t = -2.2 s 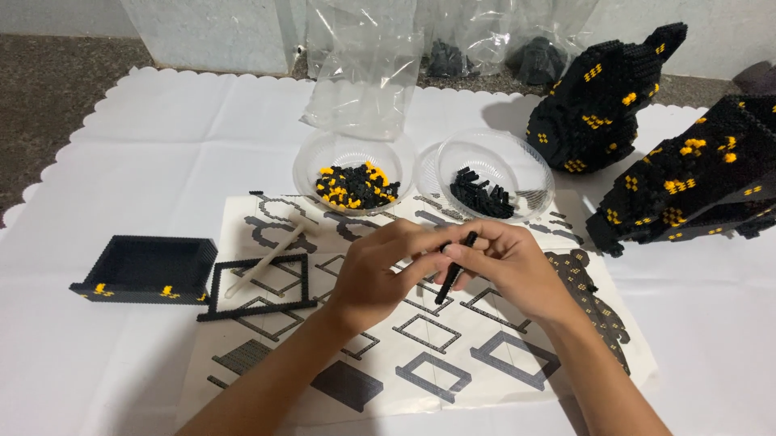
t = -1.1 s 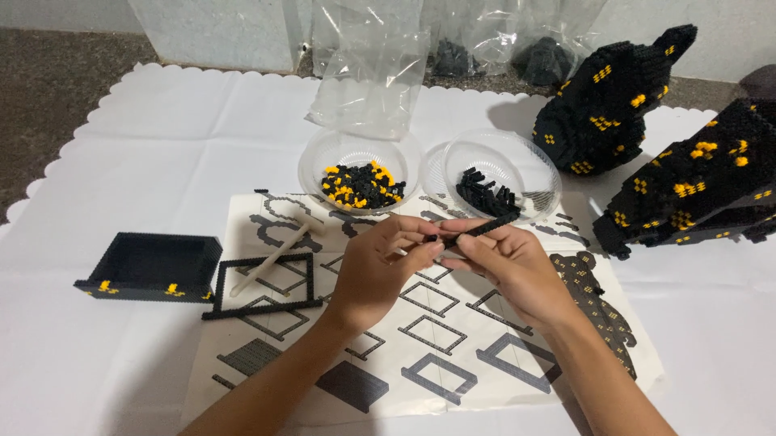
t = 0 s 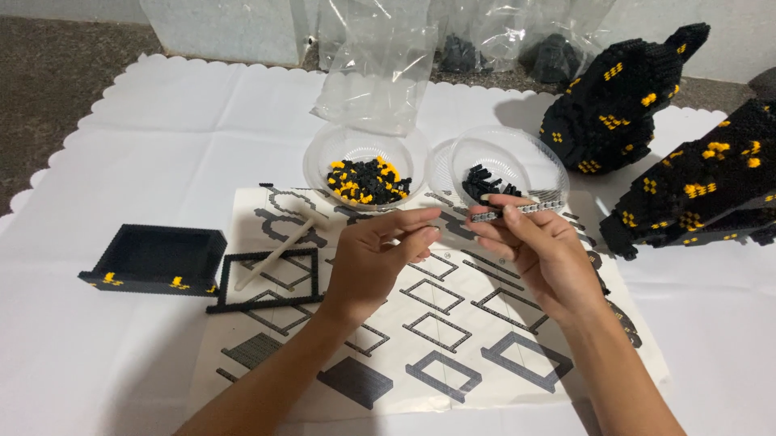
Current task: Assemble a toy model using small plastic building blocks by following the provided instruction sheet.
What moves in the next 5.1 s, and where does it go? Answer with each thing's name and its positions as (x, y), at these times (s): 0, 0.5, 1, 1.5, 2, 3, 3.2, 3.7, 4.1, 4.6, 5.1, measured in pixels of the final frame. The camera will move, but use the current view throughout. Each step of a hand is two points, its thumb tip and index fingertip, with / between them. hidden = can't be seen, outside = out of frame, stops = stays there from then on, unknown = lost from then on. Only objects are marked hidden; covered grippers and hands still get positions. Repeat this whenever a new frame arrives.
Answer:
long black brick strip: (515, 211) (494, 221) (487, 223) (493, 222) (491, 227) (486, 233) (488, 235) (488, 235) (456, 211) stops
left hand: (433, 231)/(437, 213) (440, 237)/(443, 218) (436, 232)/(441, 216) (440, 236)/(444, 222) (438, 235)/(441, 220) (435, 233)/(442, 220) (434, 234)/(439, 221) (439, 239)/(441, 227) (419, 220)/(416, 213) (420, 223)/(417, 216) (423, 225)/(418, 219)
right hand: (506, 208)/(485, 200) (479, 228)/(468, 213) (486, 227)/(462, 217) (498, 225)/(464, 221) (486, 230)/(466, 220) (478, 236)/(460, 218) (475, 238)/(458, 220) (474, 240)/(454, 222) (512, 206)/(514, 178) (503, 225)/(503, 190) (508, 227)/(502, 199)

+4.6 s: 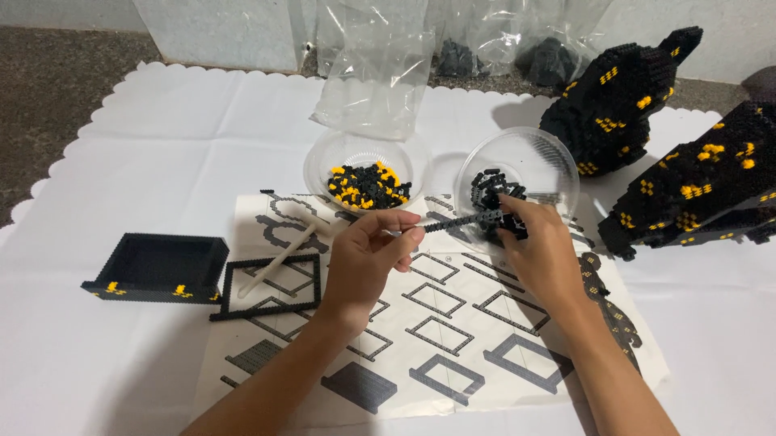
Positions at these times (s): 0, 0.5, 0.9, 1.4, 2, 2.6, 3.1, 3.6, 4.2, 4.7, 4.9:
long black brick strip: (455, 222) (457, 224) (458, 224) (462, 231) (469, 245) (478, 267) (479, 277) (471, 246) (473, 236) stops
clear plastic bowl of black bricks: (518, 182) (518, 184) (517, 183) (501, 178) stops
small black brick: hidden hidden hidden (508, 200) (510, 198) (442, 248) (435, 249) (430, 231) (428, 227) (424, 225) (420, 231)
left hand: (418, 232)/(415, 225) (420, 235)/(415, 228) (420, 234)/(416, 229) (425, 238)/(421, 235) (434, 248)/(433, 241) (441, 255)/(439, 242) (441, 250)/(446, 241) (427, 235)/(427, 229) (422, 231)/(424, 225) (414, 231)/(417, 226) (407, 233)/(413, 230)
right hand: (501, 232)/(501, 197) (506, 234)/(499, 206) (509, 232)/(503, 207) (517, 205)/(509, 197) (514, 207)/(519, 194) (463, 257)/(467, 227) (466, 252)/(466, 219) (488, 249)/(480, 220) (502, 235)/(498, 205) stops

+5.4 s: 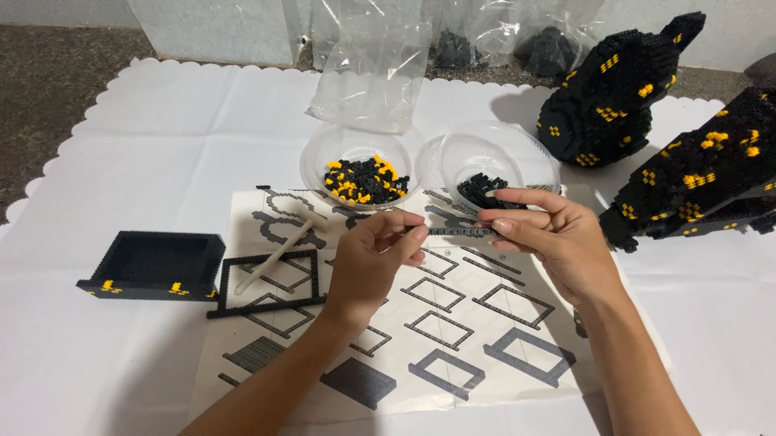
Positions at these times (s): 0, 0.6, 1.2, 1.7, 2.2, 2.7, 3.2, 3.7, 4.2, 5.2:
long black brick strip: (470, 231) (476, 229) (483, 230) (486, 228) (487, 229) (493, 233) (496, 235) (451, 258) (428, 287) (442, 283)
small white plastic mallet: (281, 251) (281, 251) (281, 251) (281, 251) (281, 251) (281, 251) (281, 251) (281, 251) (292, 231) (379, 300)
left hand: (423, 231)/(422, 225) (425, 231)/(421, 223) (425, 227)/(431, 221) (429, 230)/(433, 222) (431, 233)/(435, 225) (432, 234)/(435, 227) (434, 237)/(436, 228) (400, 251)/(400, 265) (309, 243)/(289, 229) (367, 319)/(395, 283)
right hand: (497, 228)/(497, 196) (475, 241)/(470, 199) (467, 239)/(454, 218) (470, 235)/(457, 216) (471, 235)/(458, 218) (474, 241)/(464, 222) (474, 243)/(462, 227) (458, 265)/(445, 230) (418, 296)/(404, 277) (410, 287)/(400, 271)

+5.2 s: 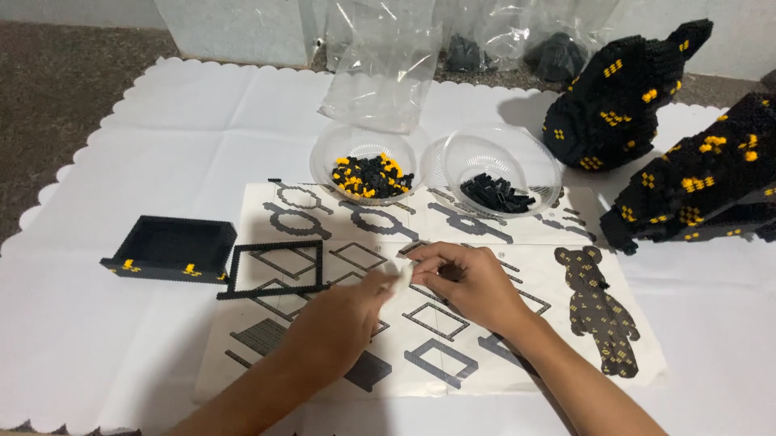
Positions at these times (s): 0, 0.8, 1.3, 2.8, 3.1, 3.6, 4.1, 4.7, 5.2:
long black brick strip: (446, 274) (424, 278) (431, 274) (434, 263) (435, 266) (432, 265) (434, 268) (428, 266) (431, 258)
small white plastic mallet: (386, 286) (274, 245) (362, 218) (380, 258) (380, 262) (378, 256) (375, 262) (356, 265) (345, 287)
left hand: (374, 304)/(402, 272) (283, 253)/(284, 246) (368, 215)/(371, 208) (384, 267)/(392, 252) (382, 266)/(389, 257) (384, 264)/(388, 250) (378, 266)/(385, 257) (361, 256)/(364, 245) unknown
right hand: (415, 277)/(407, 260) (409, 281)/(406, 268) (413, 276)/(408, 256) (419, 272)/(410, 249) (417, 272)/(409, 250) (417, 272)/(409, 252) (417, 272)/(409, 250) (419, 271)/(410, 248) (423, 262)/(415, 242)

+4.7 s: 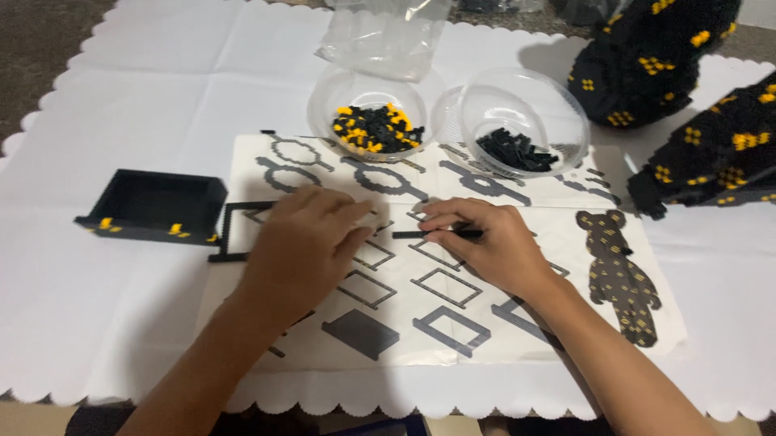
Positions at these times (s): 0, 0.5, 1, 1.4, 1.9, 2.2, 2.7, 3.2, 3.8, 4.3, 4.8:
long black brick strip: (441, 234) (444, 224) (446, 225) (449, 226) (442, 227) (442, 228) (445, 232) (460, 218) (480, 200) (500, 177) (501, 182)
small white plastic mallet: (364, 233) (354, 261) stops
right hand: (432, 239)/(422, 213) (436, 229)/(427, 207) (444, 230)/(433, 212) (441, 233)/(430, 216) (434, 231)/(425, 214) (433, 234)/(424, 218) (434, 237)/(427, 217) (454, 217)/(450, 202) (485, 205)/(486, 166) (514, 187)/(522, 154) (514, 191)/(518, 160)

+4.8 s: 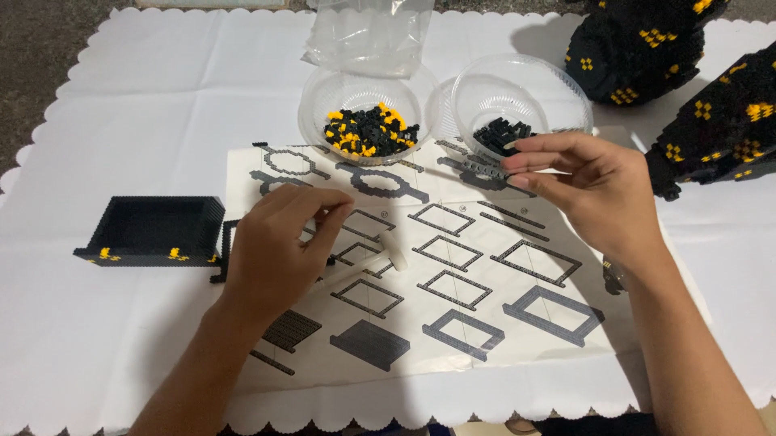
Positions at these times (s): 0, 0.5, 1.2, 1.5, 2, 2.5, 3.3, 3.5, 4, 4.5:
long black brick strip: (503, 173) (502, 179) (483, 239) (486, 240) (505, 216) (539, 203) (495, 234) stops
left hand: (345, 206)/(348, 200) (346, 207)/(348, 200) (375, 116)/(391, 107) (373, 115)/(397, 113) (389, 113)/(398, 116) (370, 165)/(385, 154) (422, 220)/(436, 209) stops
right hand: (518, 181)/(519, 148) (524, 183)/(520, 154) (488, 241)/(464, 216) (484, 249)/(462, 220) (510, 222)/(492, 187) (538, 193)/(525, 162) (497, 227)/(479, 200) (494, 228)/(475, 203) stops

